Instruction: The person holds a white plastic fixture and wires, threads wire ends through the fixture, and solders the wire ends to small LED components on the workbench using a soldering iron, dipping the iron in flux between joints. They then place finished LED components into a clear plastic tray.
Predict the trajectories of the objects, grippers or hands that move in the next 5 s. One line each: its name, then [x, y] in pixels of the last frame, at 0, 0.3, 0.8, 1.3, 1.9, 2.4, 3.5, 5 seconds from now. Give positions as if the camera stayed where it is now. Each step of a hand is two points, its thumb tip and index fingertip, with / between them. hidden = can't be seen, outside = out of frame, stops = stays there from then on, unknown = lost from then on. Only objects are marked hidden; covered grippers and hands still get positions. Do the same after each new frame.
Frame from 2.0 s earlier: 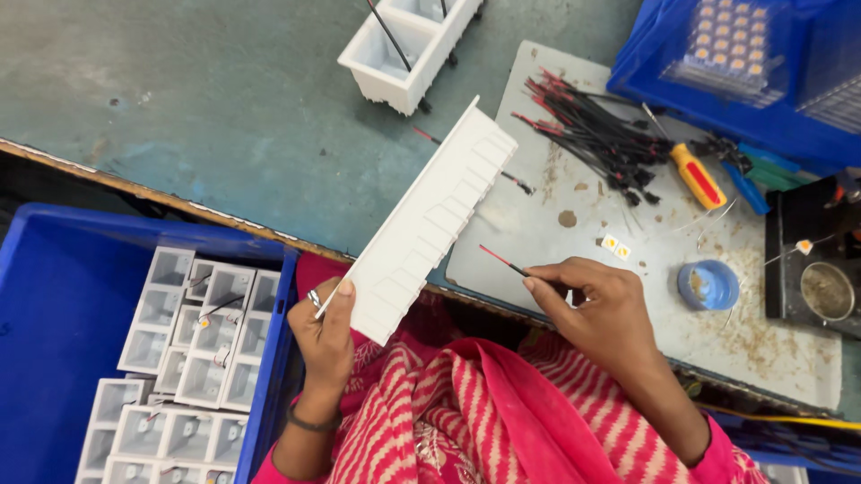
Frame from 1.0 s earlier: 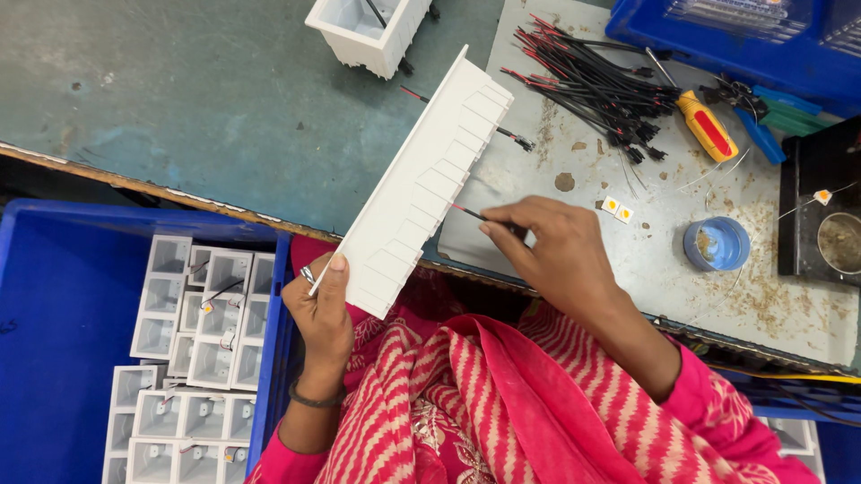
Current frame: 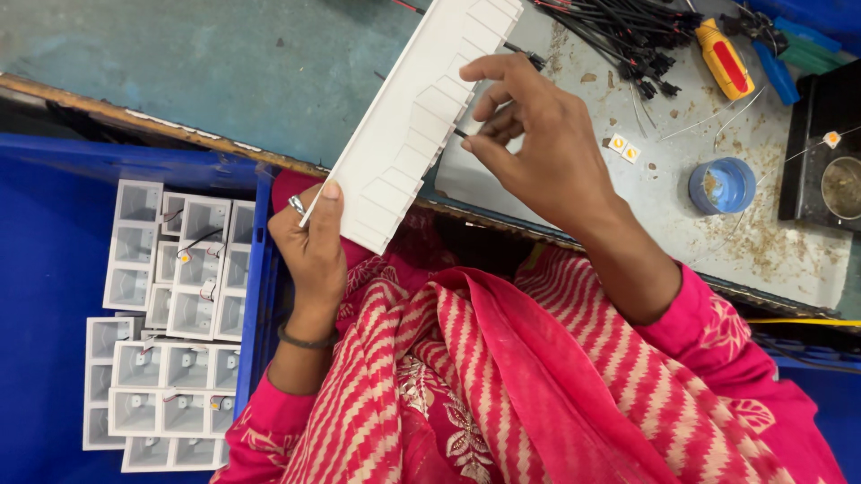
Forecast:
white three-compartment plastic fixture: [418, 114] [399, 118] [381, 128] [377, 124] [375, 114] [388, 79] [365, 77] [341, 106]
black and red connector wire: [460, 133] [436, 135] [442, 147] [332, 94] [326, 98] [339, 70] [305, 68] [301, 76]
black and red connector wire: hidden hidden hidden hidden [584, 42] [587, 77] [425, 216] [250, 218]
black and red connector wire: [518, 51] [503, 52] [491, 57] [483, 54] [479, 57] [485, 25] [457, 18] hidden
left hand: [326, 187]/[338, 226] [321, 190]/[333, 229] [312, 191]/[323, 231] [316, 196]/[320, 237] [309, 196]/[323, 232] [327, 167]/[338, 205] [288, 171]/[312, 194] [305, 194]/[247, 147]
right hand: [470, 143]/[471, 76] [441, 147]/[438, 84] [488, 179]/[477, 149] [589, 48]/[584, 31] [589, 26]/[593, 15] [601, 91]/[615, 87] [478, 256]/[486, 245] [388, 210]/[392, 177]

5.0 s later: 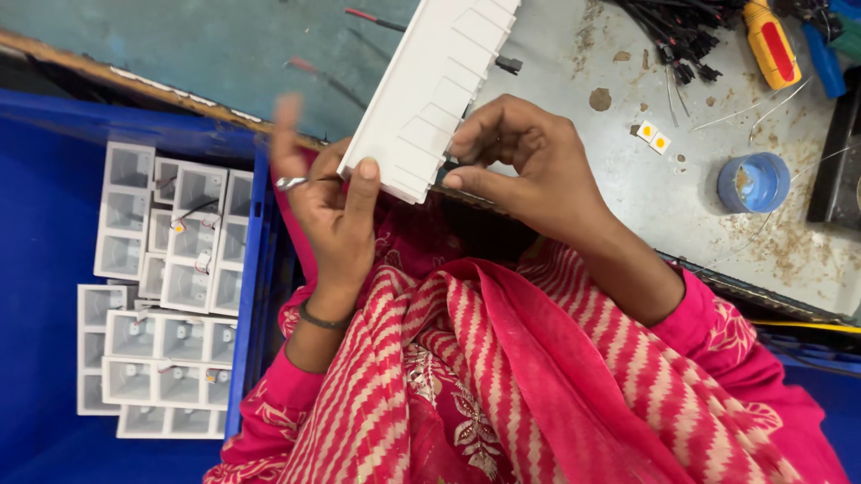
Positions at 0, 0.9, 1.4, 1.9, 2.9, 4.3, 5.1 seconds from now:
white three-compartment plastic fixture: [440, 60] [366, 86] [434, 106] [457, 138] stops
black and red connector wire: [386, 24] [455, 93] [481, 120] [464, 212] stops
black and red connector wire: [323, 179] [377, 110] [393, 186] [415, 220] stops
black and red connector wire: hidden hidden [594, 99] [558, 116] [530, 122] [564, 198] [562, 197]
small blue flux cup: [752, 183] [752, 183] [752, 183] [752, 183] [752, 183] [655, 229] [656, 234]
left hand: [372, 156]/[305, 102] [372, 138]/[372, 114] [371, 217]/[366, 155] [466, 237]/[479, 216] [569, 165]/[568, 160] [590, 226]/[580, 222] [592, 226]/[578, 222]
right hand: [451, 179]/[459, 144] [626, 139]/[658, 112] [671, 125]/[692, 115] [697, 194]/[721, 185] [709, 245]/[738, 245] [613, 245]/[727, 201] [607, 251]/[729, 213]

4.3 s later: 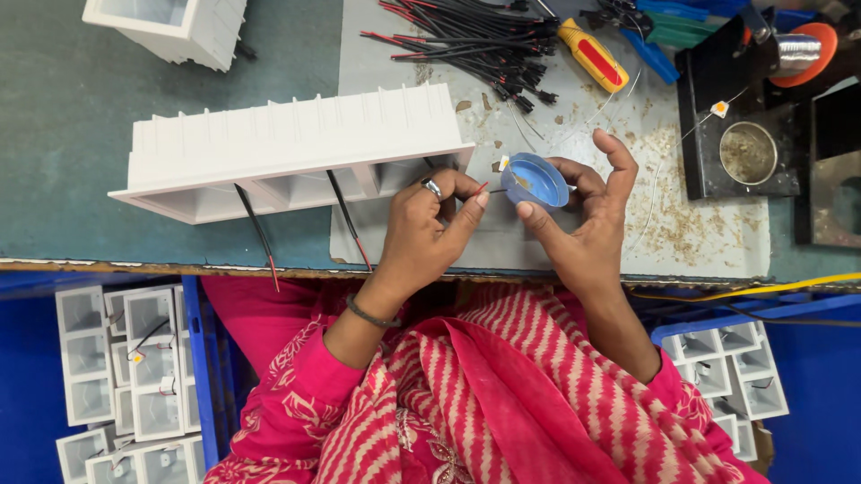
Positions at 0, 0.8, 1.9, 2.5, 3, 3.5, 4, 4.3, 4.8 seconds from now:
black and red connector wire: [441, 177] [439, 176] [431, 171] stops
left hand: [482, 196]/[475, 196] [484, 196]/[474, 196] [473, 193]/[462, 200] [472, 190]/[461, 197] [471, 195]/[460, 199] [471, 202]/[459, 203] [471, 202]/[458, 204] [470, 203]/[461, 204] [474, 196]/[463, 197]
right hand: [517, 208]/[597, 139] [513, 216]/[598, 148] [513, 218]/[588, 178] [513, 221]/[583, 185] [516, 220]/[605, 169] [510, 217]/[600, 170] [506, 214]/[591, 169] [502, 209]/[585, 165] [503, 207]/[588, 156]

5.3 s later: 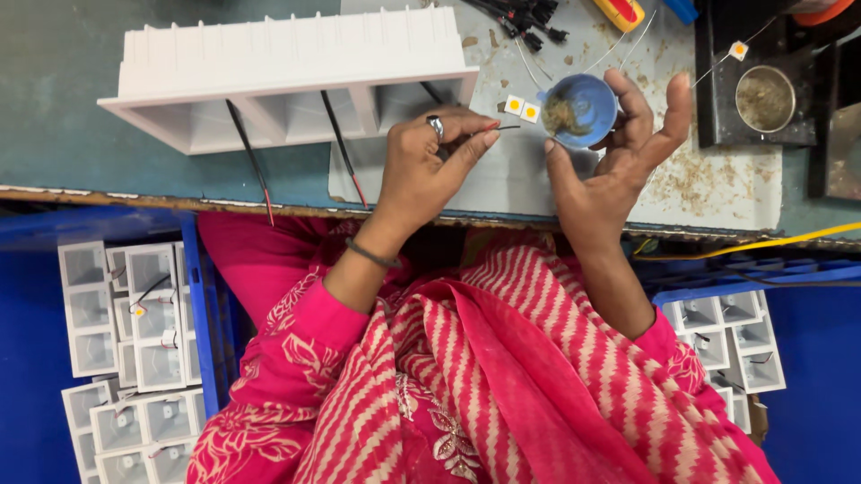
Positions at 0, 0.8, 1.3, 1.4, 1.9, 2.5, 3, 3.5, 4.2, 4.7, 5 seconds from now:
black and red connector wire: [444, 106] [437, 116] [436, 128] [435, 129] [434, 135] [435, 141] [436, 143] [437, 183] stops
small blue flux cup: [580, 110] [551, 128] [528, 154] [526, 155] [534, 152] [553, 155] [665, 133] stops
white and yellow LED chip: [514, 106] [514, 106] [514, 106] [514, 106] [514, 106] [514, 106] [514, 106] [514, 106] [508, 195] [505, 198] [513, 200]
left hand: [491, 136]/[492, 123] [487, 148]/[480, 148] [488, 172]/[475, 173] [488, 174]/[473, 176] [484, 177]/[470, 181] [490, 179]/[475, 177] [488, 170]/[480, 165] [476, 215]/[469, 211] [481, 229]/[473, 225] [483, 227]/[479, 214] [480, 226]/[483, 204]
right hand: [549, 144]/[675, 98] [530, 153]/[632, 114] [518, 177]/[593, 152] [517, 179]/[589, 155] [517, 182]/[598, 145] [528, 189]/[625, 142] [578, 165]/[603, 113] [554, 199]/[568, 152] [510, 211]/[537, 154] [510, 212]/[534, 157] [524, 209]/[550, 159]

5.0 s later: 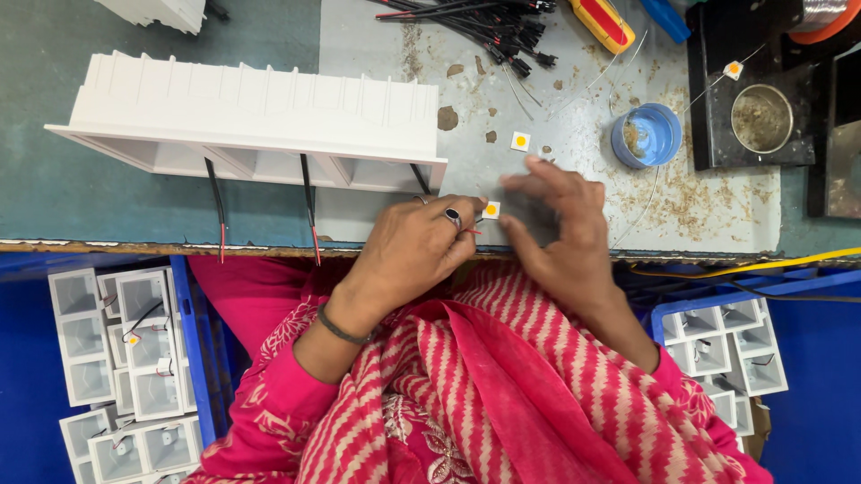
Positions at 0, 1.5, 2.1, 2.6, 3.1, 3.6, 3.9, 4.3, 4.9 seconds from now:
black and red connector wire: [425, 187] [443, 180] stops
yellow and blue soldering iron: hidden outside [693, 245] [687, 262] [652, 276] [802, 121] [754, 133] [714, 129] [791, 102]
left hand: [470, 235]/[472, 213] [486, 232]/[487, 213] [492, 231]/[491, 212] [490, 228]/[486, 215] [490, 230]/[484, 218] [485, 229]/[477, 221] [488, 227]/[477, 221] stops
right hand: [514, 216]/[537, 165] outside [657, 232]/[671, 221] [638, 249]/[657, 235] [607, 270]/[621, 251] [799, 180]/[799, 146] [756, 129]/[759, 119] [683, 124]/[694, 121] [817, 141]/[819, 105]

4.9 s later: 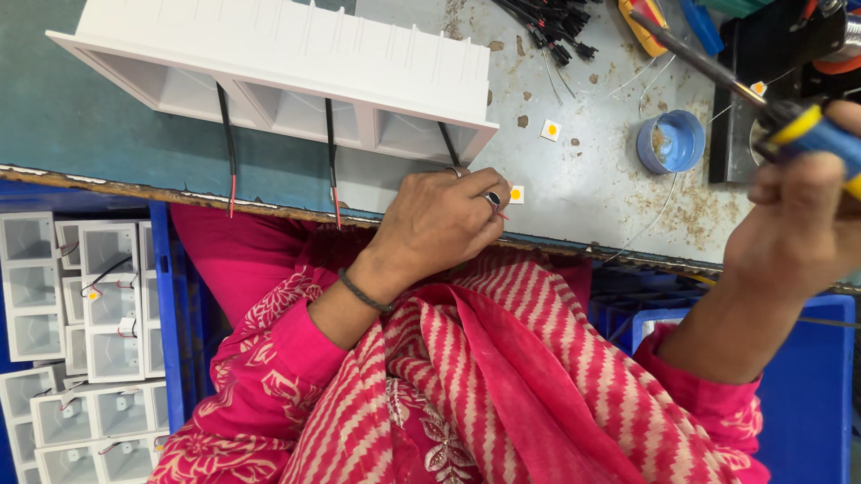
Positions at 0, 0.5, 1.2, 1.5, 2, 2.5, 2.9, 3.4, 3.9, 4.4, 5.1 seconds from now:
yellow and blue soldering iron: [800, 128] [695, 250] [691, 247] [682, 241] [745, 188] [731, 112] [738, 126] [734, 229] [689, 226] [704, 229] [703, 223]
right hand: [820, 167]/[823, 134] [674, 240]/[686, 235] [660, 237]/[674, 226] [654, 233]/[668, 225] [732, 176]/[750, 170] [709, 114]/[724, 111] [734, 123]/[746, 120] [752, 219]/[771, 213] [680, 213]/[676, 210] [697, 216]/[703, 209] [693, 211]/[691, 207]

